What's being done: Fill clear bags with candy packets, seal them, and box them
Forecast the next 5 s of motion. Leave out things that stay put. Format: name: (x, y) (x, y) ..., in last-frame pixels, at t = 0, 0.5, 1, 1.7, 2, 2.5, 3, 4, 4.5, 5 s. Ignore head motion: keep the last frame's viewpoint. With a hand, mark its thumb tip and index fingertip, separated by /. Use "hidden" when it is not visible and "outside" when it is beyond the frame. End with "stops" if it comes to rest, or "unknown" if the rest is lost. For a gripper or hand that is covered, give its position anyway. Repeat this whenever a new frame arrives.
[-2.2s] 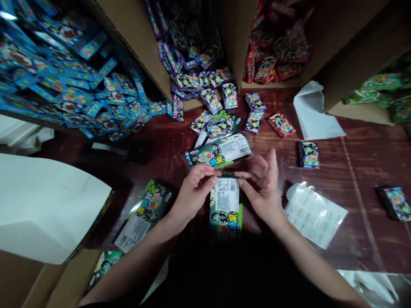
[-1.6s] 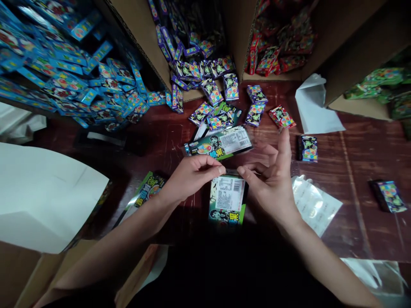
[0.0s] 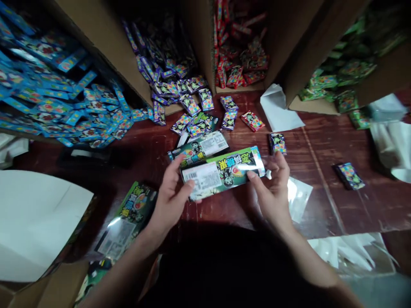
clear bag with green printed card: (223, 173) (227, 209) (220, 207) (222, 206) (224, 207) (220, 209) (123, 224) (124, 213) stops
clear bag with green printed card: (199, 149) (199, 149) (199, 149) (199, 149) (199, 149) (199, 149) (201, 153) (228, 199) (232, 198) (239, 199)
left hand: (194, 183)/(184, 161) (225, 200)/(218, 177) (210, 179)/(211, 179) (218, 177)/(218, 179) (221, 191)/(220, 185) (216, 191)/(217, 185) (136, 184)/(138, 177) (221, 177)/(219, 172) (224, 168)/(227, 166) (242, 170)/(240, 170)
right hand: (253, 175)/(280, 151) (238, 191)/(247, 155) (230, 186)/(238, 156) (230, 177)/(246, 146) (245, 185)/(244, 156) (227, 186)/(223, 177) (213, 159)/(221, 140) (237, 173)/(233, 165) (246, 175)/(244, 158) (253, 169)/(251, 171)

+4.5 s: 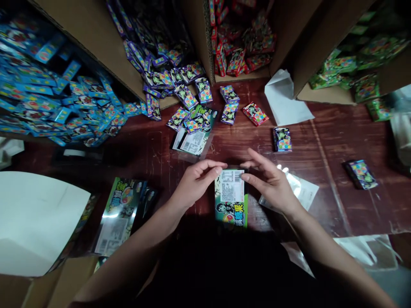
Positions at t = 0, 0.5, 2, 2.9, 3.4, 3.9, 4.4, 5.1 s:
clear bag with green printed card: (231, 198) (241, 199) (267, 203) (261, 203) (222, 191) (241, 186) (240, 222) (239, 236)
glossy white sticker sheet: (298, 190) (298, 190) (304, 192) (306, 201) stops
left hand: (222, 169)/(226, 166) (242, 171)/(239, 170) (283, 177)/(278, 175) (269, 182)/(266, 175) (212, 171)/(206, 153) (225, 194)/(216, 178) (232, 217)/(230, 179) (227, 194)/(229, 184)
right hand: (245, 176)/(244, 158) (254, 170)/(252, 172) (295, 169)/(293, 167) (278, 181)/(271, 176) (265, 154)/(266, 129) (256, 168)/(301, 134) (246, 198)/(280, 149) (257, 202)/(311, 165)

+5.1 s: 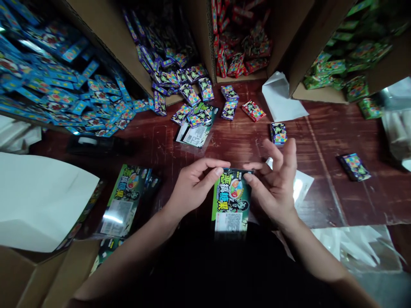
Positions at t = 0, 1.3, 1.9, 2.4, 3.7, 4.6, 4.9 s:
clear bag with green printed card: (232, 202) (233, 200) (235, 208) (138, 199) (102, 209) stops
clear bag with green printed card: (197, 129) (197, 129) (197, 129) (197, 129) (214, 182) (189, 175) (187, 166)
purple candy packet: (197, 118) (197, 118) (197, 118) (197, 118) (197, 118) (197, 118) (195, 138)
left hand: (223, 172)/(225, 164) (233, 178)/(231, 174) (237, 179)/(236, 174) (141, 180)/(127, 158) (214, 177)/(221, 168) (174, 161)/(169, 154) (134, 112)/(141, 106)
right hand: (250, 178)/(294, 141) (259, 181)/(307, 132) (244, 176)/(249, 133) (156, 164)/(148, 139) (223, 170)/(224, 151) (194, 159)/(197, 161) (186, 145)/(191, 139)

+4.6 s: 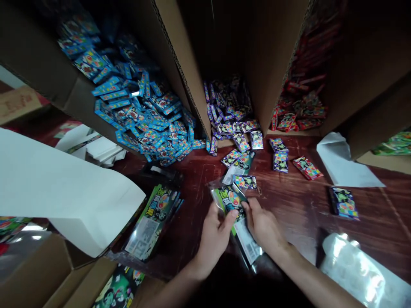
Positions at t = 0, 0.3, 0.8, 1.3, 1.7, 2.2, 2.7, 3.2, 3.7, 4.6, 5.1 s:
clear bag with green printed card: (236, 222) (236, 212) (238, 208) (238, 208) (238, 208) (238, 208) (238, 208) (238, 208) (245, 208) (265, 217) (267, 215)
purple candy packet: (244, 182) (243, 181) (262, 184) (283, 200) (283, 200) (304, 212) (317, 220) (317, 219) (332, 234) (307, 230) (307, 230)
blue candy packet: (200, 144) (203, 145) (206, 145) (206, 143) (209, 147) (213, 153) (291, 204) (286, 210) (300, 221) hidden hidden
left hand: (230, 208)/(223, 197) (202, 153)/(207, 148) (206, 144)/(207, 145) (207, 146)/(205, 138) unknown
right hand: (245, 207)/(244, 208) (240, 191)/(243, 185) (263, 193)/(257, 167) (293, 253)/(299, 235) (318, 240)/(308, 219) (297, 218)/(303, 196) (323, 239)/(317, 205) (308, 236)/(316, 193) (312, 240)/(316, 202) (308, 257)/(302, 215) outside

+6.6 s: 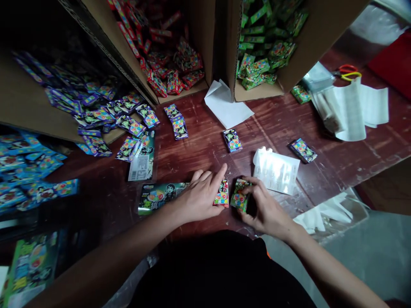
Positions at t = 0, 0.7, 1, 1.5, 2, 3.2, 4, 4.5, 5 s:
clear bag with green printed card: (172, 197) (174, 203) (173, 209) (181, 205) (185, 204) (207, 206) (210, 205) (241, 208) (240, 206)
red candy packet: (222, 193) (225, 191) (217, 204) (213, 199) (214, 198) hidden hidden hidden hidden
green candy packet: (241, 195) (234, 197) (226, 206) (222, 198) (227, 189) hidden hidden hidden hidden
left hand: (224, 204)/(227, 166) (177, 218)/(183, 189) (178, 221)/(184, 192) (184, 220)/(190, 189) (187, 219)/(192, 187) (201, 181)/(201, 174) (206, 177)/(206, 178) (262, 185)/(261, 184) (263, 183)/(262, 182)
right hand: (244, 209)/(243, 193) (224, 205)/(226, 178) (218, 220)/(211, 194) (217, 223)/(208, 185) (233, 203)/(219, 179) (222, 181)/(220, 173) (221, 175)/(220, 179) (270, 146)/(263, 139) (277, 157)/(275, 158)

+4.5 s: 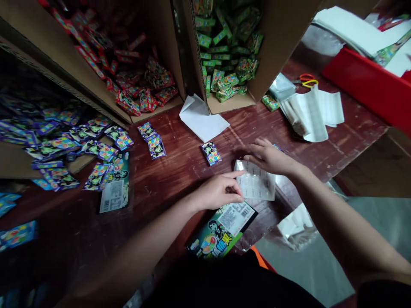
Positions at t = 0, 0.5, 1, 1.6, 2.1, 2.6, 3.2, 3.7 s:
clear bag with green printed card: (222, 229) (222, 226) (211, 231) (193, 236) (177, 208) (175, 257) (166, 268) (166, 269)
left hand: (241, 200)/(240, 199) (243, 197)/(243, 195) (222, 202)/(222, 195) (192, 207)/(188, 199) (147, 233)/(137, 221) (161, 232)/(160, 220) (151, 237)/(152, 230) (156, 230)/(158, 228)
right hand: (245, 159)/(239, 152) (251, 172)/(250, 172) (227, 198)/(225, 181) (213, 203)/(220, 170) (199, 200)/(216, 163) (188, 224)/(202, 186) (178, 229)/(193, 185) (167, 228)/(182, 181)

